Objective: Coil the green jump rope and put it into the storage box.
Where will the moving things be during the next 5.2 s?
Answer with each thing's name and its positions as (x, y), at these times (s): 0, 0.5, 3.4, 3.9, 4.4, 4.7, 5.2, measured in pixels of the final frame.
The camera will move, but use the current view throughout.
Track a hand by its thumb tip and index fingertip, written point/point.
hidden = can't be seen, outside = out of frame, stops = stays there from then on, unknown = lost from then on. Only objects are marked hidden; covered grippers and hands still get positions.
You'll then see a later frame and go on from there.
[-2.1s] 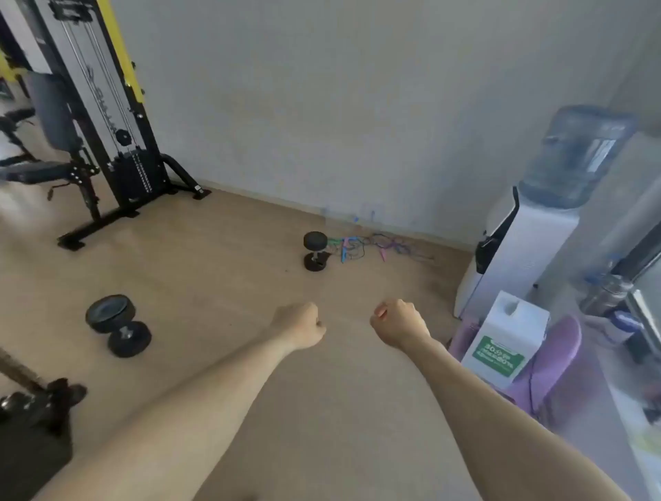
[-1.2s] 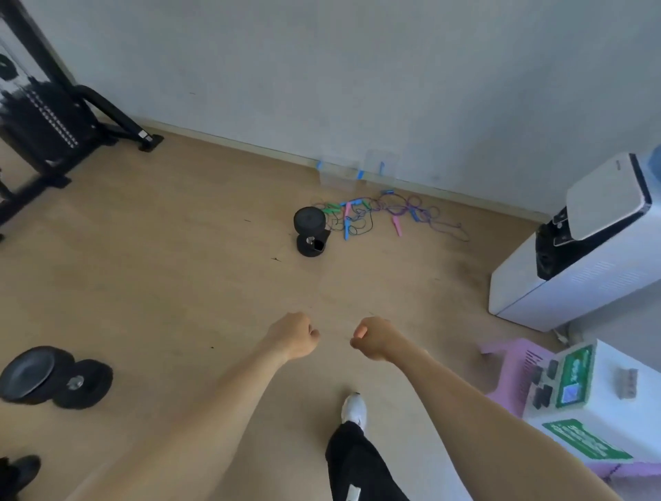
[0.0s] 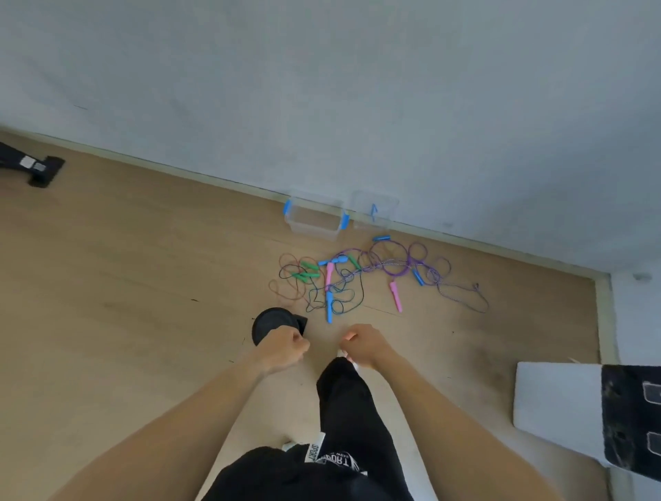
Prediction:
green jump rope with teal cord: (333, 286) (333, 286) (284, 290) (298, 264) (316, 228) (329, 212) (319, 220)
left hand: (304, 344)/(299, 354) (306, 244)/(303, 255) (291, 278)/(289, 278) (299, 254)/(295, 261) (324, 216)/(324, 222) (325, 208)/(323, 211) (319, 216)/(309, 215)
right hand: (344, 341)/(346, 347) (340, 231)/(342, 244) (303, 294)/(316, 297) (305, 252)/(302, 252) (319, 219)/(319, 225) (334, 211)/(334, 211) (353, 246)/(352, 247)

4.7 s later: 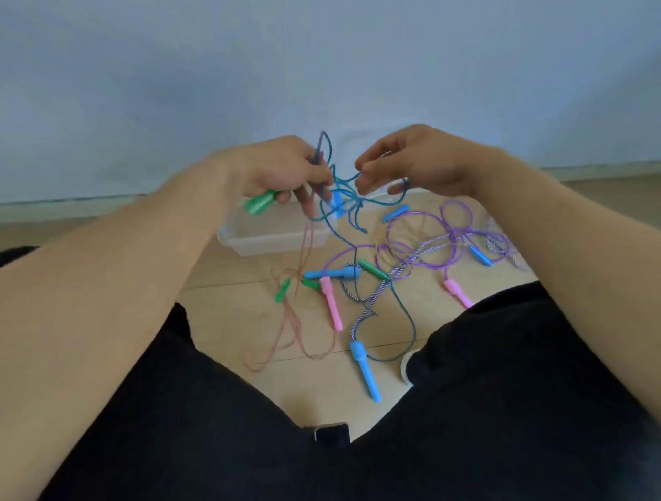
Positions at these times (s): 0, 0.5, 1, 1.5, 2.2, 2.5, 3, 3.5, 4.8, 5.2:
green jump rope with teal cord: (322, 188) (309, 209) (325, 227) (296, 179) (307, 117) (235, 87) (277, 117) (355, 153) (372, 98) (340, 70)
left hand: (328, 176)/(327, 186) (314, 203)/(290, 209) (323, 213)/(314, 220) (311, 143)/(322, 157) (337, 76)/(339, 102) (227, 38)/(239, 42) (271, 78)/(284, 86) (388, 133)/(390, 156) (387, 84)/(384, 117) (348, 57)/(353, 95)
right hand: (366, 172)/(359, 173) (398, 245)/(399, 248) (377, 283)/(377, 272) (349, 150)/(351, 154) (342, 163)/(349, 185) (431, 140)/(443, 156) (478, 113)/(488, 132) (371, 95)/(363, 131) (391, 49)/(409, 96) (356, 88)/(351, 107)

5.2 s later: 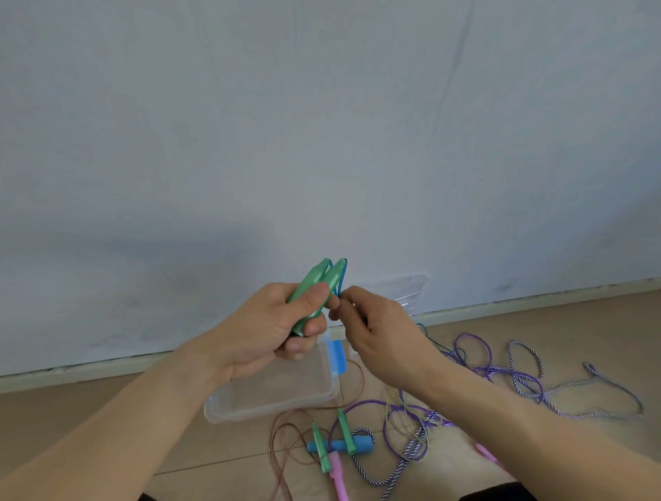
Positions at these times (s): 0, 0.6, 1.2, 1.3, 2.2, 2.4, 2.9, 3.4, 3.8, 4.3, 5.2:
green jump rope with teal cord: (320, 287) (336, 390) (338, 295) (333, 292) (347, 389) (361, 383) (327, 289) (310, 335) (342, 374) (344, 312) (278, 265)
left hand: (327, 283)/(336, 308) (344, 403)/(326, 402) (350, 300)/(355, 327) (344, 296)/(347, 318) (354, 410)/(324, 396) (382, 408)/(344, 405) (334, 269)/(331, 311) (302, 314)/(297, 313) (352, 340)/(341, 386) (346, 288)/(364, 339) (263, 251)/(294, 271)
right hand: (339, 300)/(334, 319) (339, 399)/(362, 409) (346, 301)/(355, 320) (347, 293)/(351, 316) (331, 345)/(373, 358) (331, 340)/(369, 351) (348, 307)/(348, 320) (336, 330)/(342, 342) (353, 300)/(349, 319) (358, 305)/(369, 327) (349, 308)/(349, 322)

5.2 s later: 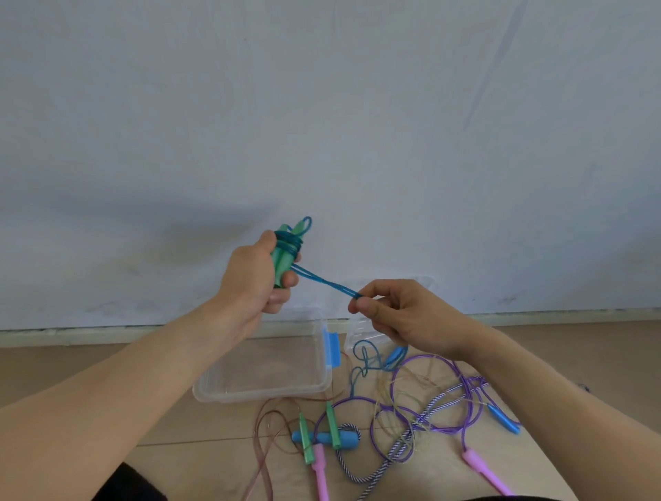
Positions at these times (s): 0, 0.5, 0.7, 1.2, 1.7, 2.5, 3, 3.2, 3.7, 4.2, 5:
green jump rope with teal cord: (286, 248) (262, 238) (265, 244) (337, 302) (339, 293) (334, 289) (360, 377) (371, 364) (330, 272) (329, 272) (337, 273)
left hand: (272, 232)/(301, 257) (249, 223)/(272, 251) (252, 230)/(266, 253) (330, 282)/(348, 326) (329, 276)/(361, 312) (328, 269)/(320, 303) (382, 338)/(351, 389) (383, 334)/(372, 385) (323, 252)/(338, 284) (319, 256)/(343, 282) (329, 246)/(334, 277)
right hand: (355, 300)/(353, 315) (479, 309)/(486, 317) (483, 287)/(494, 308) (374, 326)/(357, 309) (345, 317)/(344, 321) (341, 304)/(360, 333) (347, 310)/(376, 344) (353, 317)/(375, 336) (354, 299)/(351, 324) (332, 307)/(330, 325) (340, 293)/(338, 322)

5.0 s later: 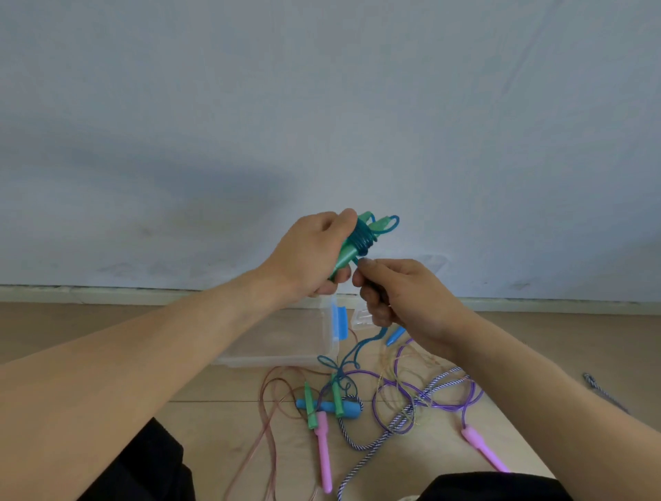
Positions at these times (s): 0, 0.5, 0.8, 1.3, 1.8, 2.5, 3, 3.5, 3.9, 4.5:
green jump rope with teal cord: (357, 240) (346, 285) (351, 334) (349, 394) (374, 294) (354, 244) (340, 233) (342, 229) (357, 239) (282, 207)
left hand: (351, 211)/(353, 244) (348, 233)/(329, 290) (379, 255)/(351, 338) (368, 401)/(333, 390) (385, 275)/(397, 316) (347, 226)/(370, 250) (333, 206)/(326, 244) (327, 206)/(341, 239) (349, 220)/(376, 256) (275, 189)/(260, 215)
right hand: (359, 260)/(356, 289) (365, 282)/(367, 310) (362, 303)/(372, 331) (356, 328)/(372, 352) (379, 288)/(385, 301) (358, 260)/(356, 292) (350, 265)/(364, 302) (364, 272)/(355, 289) (357, 286)/(334, 278) (385, 317)/(402, 347)

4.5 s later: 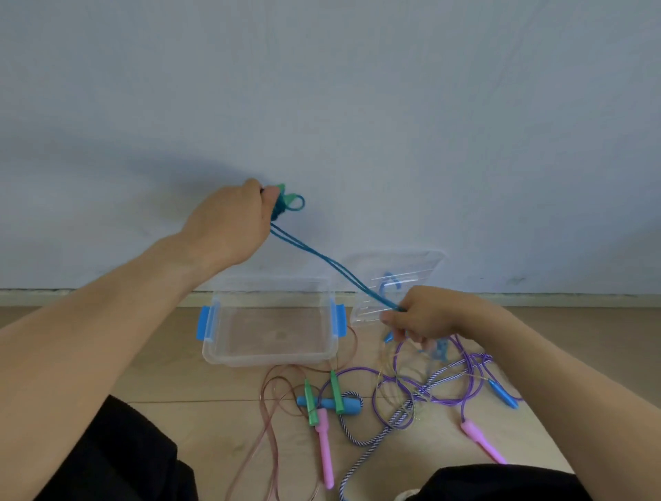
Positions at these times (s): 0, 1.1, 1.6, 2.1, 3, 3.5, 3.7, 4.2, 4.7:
green jump rope with teal cord: (279, 206) (322, 231) (329, 331) (346, 249) (278, 209) (271, 206) (312, 252) (334, 252) (347, 329)
left hand: (272, 188)/(257, 214) (312, 201)/(309, 239) (346, 290)/(321, 336) (349, 222)/(370, 272) (262, 180)/(276, 211) (260, 181)/(267, 212) (309, 229)/(318, 253) (332, 227)/(344, 257) (358, 272)/(343, 339)
right hand: (382, 313)/(399, 342) (336, 260)/(325, 284) (350, 286)/(348, 295) (370, 245)/(379, 279) (367, 289)/(369, 314) (523, 302)/(534, 316) (448, 325)/(457, 288) (351, 276)/(344, 294) (351, 307)/(354, 304)

